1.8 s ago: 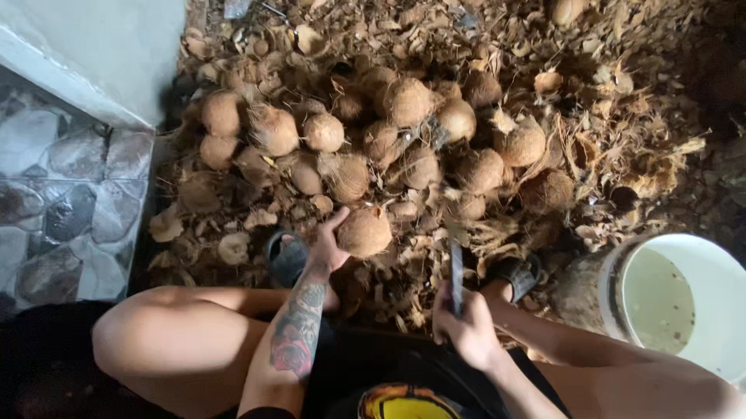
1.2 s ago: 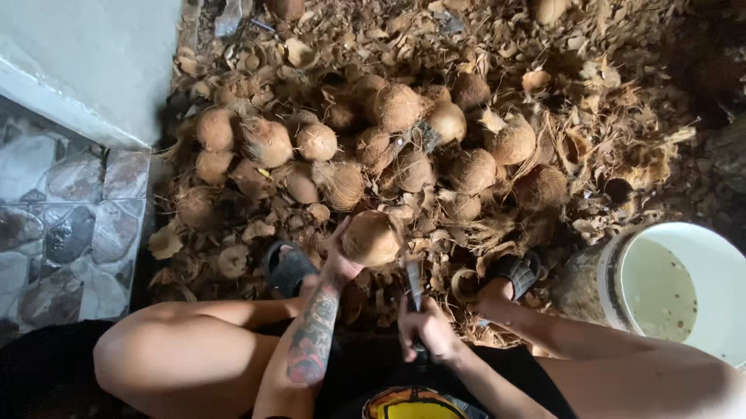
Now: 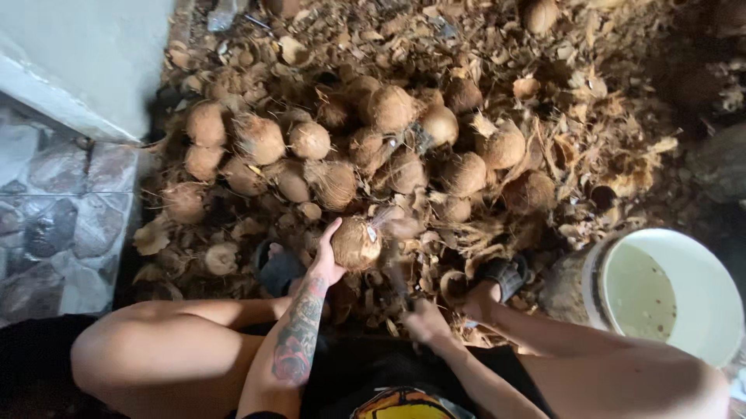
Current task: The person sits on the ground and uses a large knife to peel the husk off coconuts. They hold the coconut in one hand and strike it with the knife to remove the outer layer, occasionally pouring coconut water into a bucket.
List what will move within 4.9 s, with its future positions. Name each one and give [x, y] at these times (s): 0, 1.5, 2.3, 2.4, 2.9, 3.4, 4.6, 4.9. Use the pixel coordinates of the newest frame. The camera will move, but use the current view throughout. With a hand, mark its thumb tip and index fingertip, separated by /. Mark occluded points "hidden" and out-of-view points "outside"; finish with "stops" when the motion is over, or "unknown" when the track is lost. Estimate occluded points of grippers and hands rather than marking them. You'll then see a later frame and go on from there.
brown coconut: [356, 243] [362, 243] [360, 252] [359, 247] [363, 250] [367, 258] [364, 248] [364, 246]
large curved knife: [397, 282] [406, 267] [504, 343] [405, 289] [473, 299] [516, 350] [488, 279] [406, 279]
left hand: [340, 227]/[351, 229] [351, 228]/[368, 232] [346, 234]/[361, 240] [342, 228]/[357, 230] [348, 235]/[361, 238] [354, 234]/[374, 245] [344, 233]/[362, 234] [352, 244]/[360, 231]
right hand: [406, 325]/[413, 331] [417, 326]/[410, 325] [434, 325]/[434, 333] [416, 330]/[418, 336] [432, 324]/[430, 330] [443, 320]/[439, 333] [433, 320]/[442, 330] [416, 332]/[421, 343]

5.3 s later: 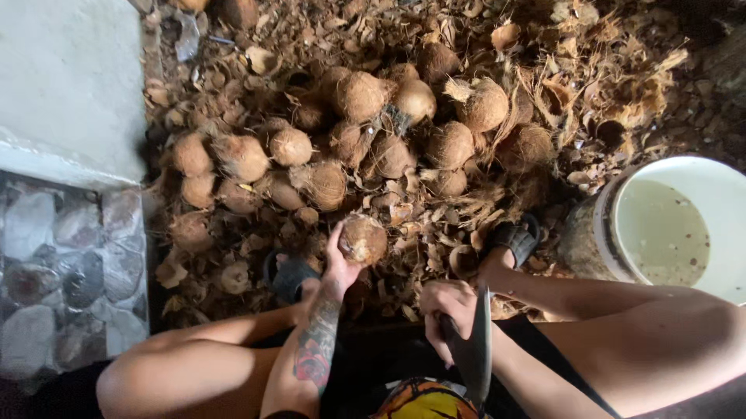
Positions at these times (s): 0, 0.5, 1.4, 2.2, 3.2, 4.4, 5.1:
brown coconut: [362, 240] [357, 224] [366, 234] [365, 237] [383, 223] [694, 134] [732, 157]
large curved knife: [478, 343] [443, 225] [504, 331] [426, 269] [478, 227] [695, 221] [707, 242]
left hand: [343, 233]/[355, 226] [323, 210]/[360, 203] [341, 220]/[367, 230] [337, 223]/[368, 220] [367, 202]/[387, 203] outside/[730, 129] outside
right hand: [431, 310]/[432, 326] [442, 290]/[447, 295] [430, 306]/[438, 316] [428, 307]/[435, 318] [463, 302]/[464, 307] [652, 279]/[647, 290] [686, 296]/[686, 300]

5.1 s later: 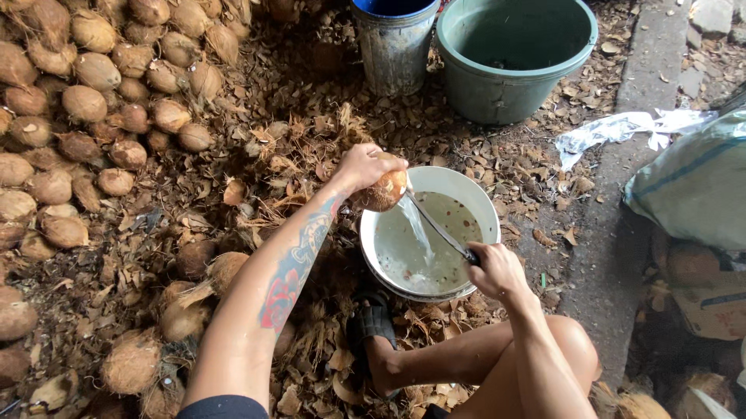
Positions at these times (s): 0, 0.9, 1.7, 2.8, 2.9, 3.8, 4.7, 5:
brown coconut: [381, 189] [389, 174] [391, 183] [210, 418] outside outside stops
large curved knife: [441, 230] [451, 221] [448, 230] [329, 290] [286, 346] outside outside outside
left hand: [407, 171]/[389, 169] [414, 161]/[393, 150] [416, 191]/[402, 160] outside/[204, 396] outside outside outside outside
right hand: [468, 276]/[473, 276] [480, 266]/[484, 270] [481, 267]/[473, 260] [352, 361]/[353, 344] [327, 415]/[325, 405] outside outside outside

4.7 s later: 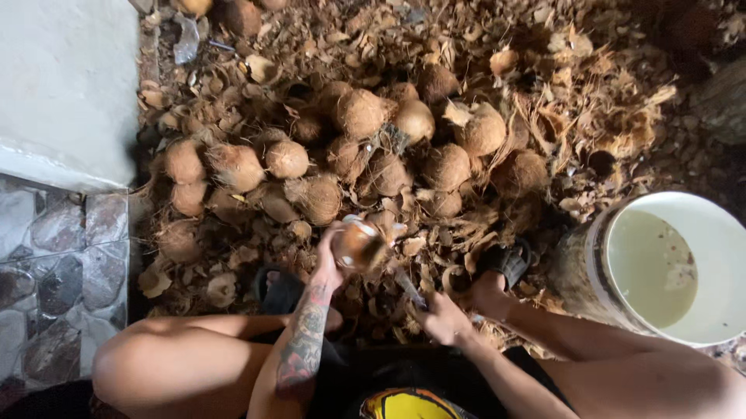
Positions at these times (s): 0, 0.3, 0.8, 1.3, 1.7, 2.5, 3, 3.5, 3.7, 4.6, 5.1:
large curved knife: [408, 287] [396, 278] [461, 241] [429, 288] [415, 293] [559, 349] [399, 266] [483, 224] [527, 322] [444, 280] [419, 293]
left hand: [339, 229]/[355, 233] [347, 225]/[362, 225] [329, 226]/[353, 226] [344, 232]/[359, 221] [352, 233]/[359, 232] [345, 227]/[360, 227] [356, 222]/[367, 218] [339, 227]/[362, 229] [344, 227]/[358, 233] [334, 226]/[355, 220] [356, 230]/[369, 226]
right hand: [416, 319]/[415, 321] [414, 328]/[416, 318] [411, 339]/[417, 333] [427, 318]/[428, 323] [418, 324]/[415, 324] [435, 330]/[435, 336] [446, 306]/[450, 310] [426, 305]/[437, 301] [439, 313]/[439, 319] [426, 314]/[428, 319] [417, 325]/[420, 328]

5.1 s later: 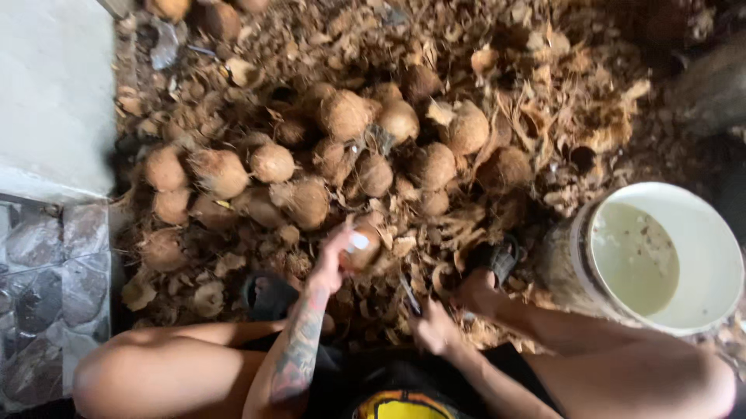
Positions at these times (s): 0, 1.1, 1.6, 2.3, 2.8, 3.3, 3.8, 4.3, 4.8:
brown coconut: [360, 247] [352, 252] [348, 253] [352, 251] [347, 247] [354, 242] [343, 230] [353, 245] [349, 248]
large curved knife: [409, 293] [518, 352] [496, 278] [542, 360] [510, 277] [392, 278] [394, 273] [420, 270] [395, 284]
left hand: [344, 234]/[357, 229] [344, 246]/[344, 236] [329, 238]/[345, 239] [346, 248]/[345, 236] [330, 234]/[344, 233] [336, 235]/[357, 230] [317, 227]/[338, 218] [327, 235]/[346, 229] [347, 259]/[341, 227]
right hand: [409, 326]/[412, 329] [424, 326]/[423, 328] [429, 316]/[432, 341] [420, 328]/[426, 325] [433, 331]/[436, 342] [399, 334]/[403, 339] [376, 356]/[389, 352] [409, 309]/[412, 309] [435, 319]/[429, 309]

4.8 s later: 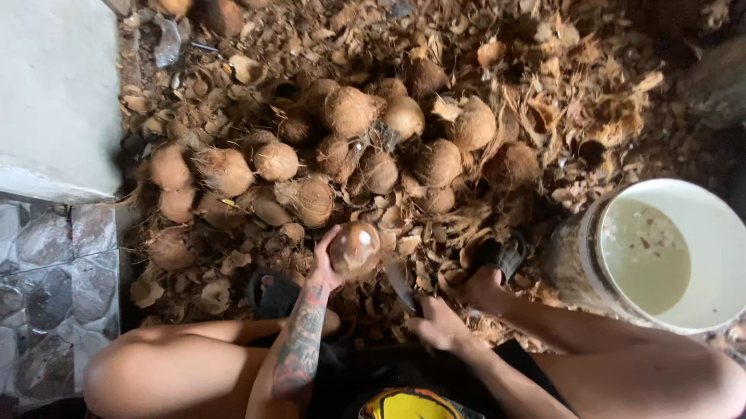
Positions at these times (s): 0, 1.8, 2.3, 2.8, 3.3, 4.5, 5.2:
brown coconut: [354, 249] [365, 247] [359, 246] [354, 249] [363, 253] [371, 256] [355, 245]
large curved knife: [401, 286] [422, 307] [431, 290] [413, 309] [518, 381] [427, 285] [433, 288]
left hand: [352, 261]/[346, 229] [348, 235]/[363, 235] [336, 239]/[354, 232] [335, 234]/[353, 232] [351, 237]/[358, 238] [351, 246]/[370, 242] [325, 235]/[353, 229]
right hand: [441, 322]/[435, 311] [433, 337]/[428, 346] [426, 332]/[434, 344] [416, 337]/[417, 339] [434, 340]/[436, 339] [420, 332]/[430, 344] [420, 331]/[429, 347]

